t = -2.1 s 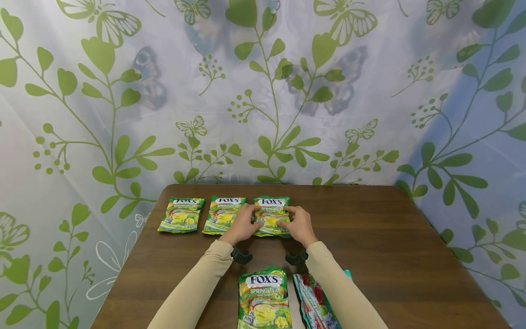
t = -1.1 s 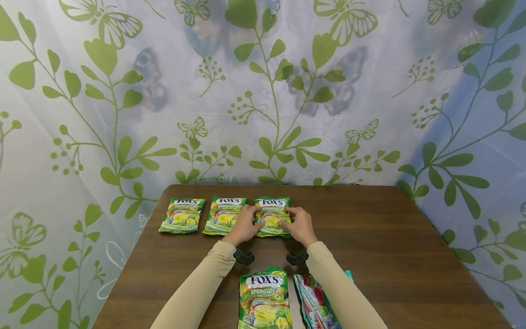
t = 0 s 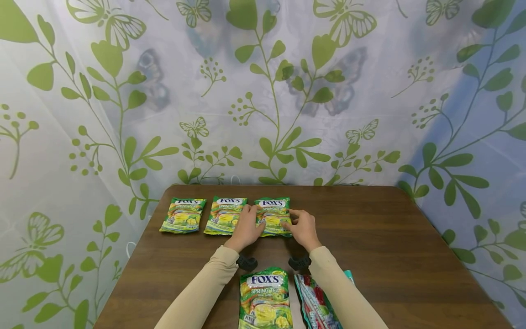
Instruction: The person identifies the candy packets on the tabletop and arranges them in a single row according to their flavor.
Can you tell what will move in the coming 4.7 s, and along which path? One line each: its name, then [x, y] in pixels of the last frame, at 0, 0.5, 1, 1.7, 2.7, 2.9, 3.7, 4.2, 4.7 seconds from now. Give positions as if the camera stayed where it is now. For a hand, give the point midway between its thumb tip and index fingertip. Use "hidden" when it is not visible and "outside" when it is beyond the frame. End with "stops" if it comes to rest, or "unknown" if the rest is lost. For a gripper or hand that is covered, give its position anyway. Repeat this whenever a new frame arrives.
left hand: [267, 216] [266, 216] [261, 228] [259, 248] [251, 277] [251, 281] [253, 292] [257, 296] [258, 298]
right hand: [289, 218] [293, 221] [293, 234] [286, 260] [284, 290] [282, 294] [278, 302] stops

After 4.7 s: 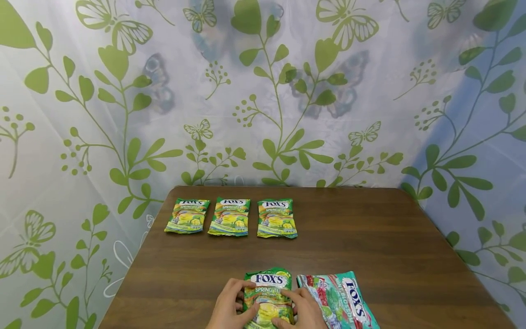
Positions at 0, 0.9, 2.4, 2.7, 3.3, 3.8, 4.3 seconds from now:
green Fox's Spring Tea candy packet: [269, 302] [268, 302] [291, 268] [295, 258] [305, 242] [314, 232] [317, 223]
left hand: [262, 297] [262, 298] [285, 263] [290, 253] [298, 237] [307, 226] [311, 218]
right hand: [280, 306] [281, 305] [303, 271] [308, 260] [318, 244] [326, 233] [329, 224]

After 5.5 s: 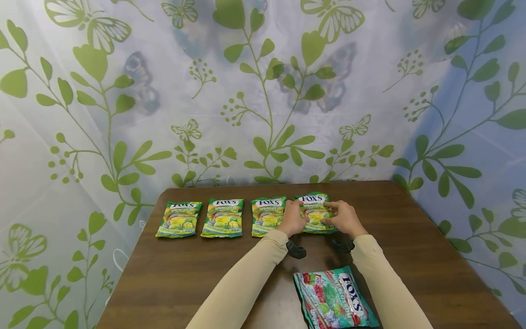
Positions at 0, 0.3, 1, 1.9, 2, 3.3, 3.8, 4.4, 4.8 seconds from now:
left hand: [310, 210] [309, 211] [307, 214] [309, 214] [309, 214] [313, 253] [309, 260] [299, 276] [299, 288]
right hand: [327, 213] [327, 214] [328, 215] [329, 215] [330, 214] [320, 233] [332, 245] [350, 257] [356, 267]

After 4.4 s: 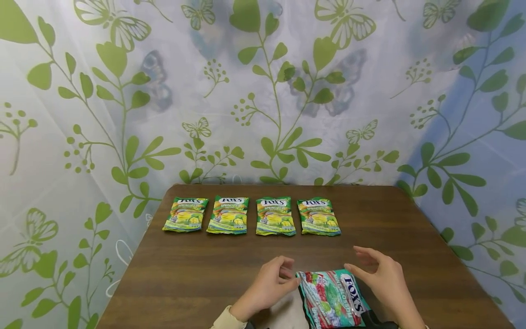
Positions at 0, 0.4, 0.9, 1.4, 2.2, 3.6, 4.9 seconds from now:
teal Fox's fruity mints candy packet: [333, 298] [333, 298] [335, 297] [335, 298] [335, 299] [333, 300] [339, 283]
left hand: [302, 273] [302, 286] [304, 285] [307, 286] [316, 293] [312, 285] [319, 264]
right hand: [353, 257] [359, 268] [355, 277] [354, 279] [351, 278] [350, 284] [359, 264]

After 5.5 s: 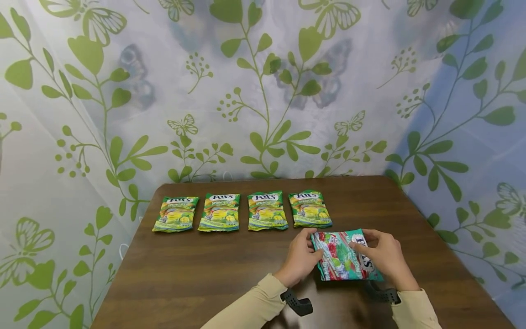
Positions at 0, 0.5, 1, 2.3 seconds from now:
teal Fox's fruity mints candy packet: [344, 255] [350, 240] [357, 231] [355, 211]
left hand: [325, 241] [333, 231] [346, 230] [356, 220]
right hand: [362, 237] [364, 223] [364, 212] [345, 195]

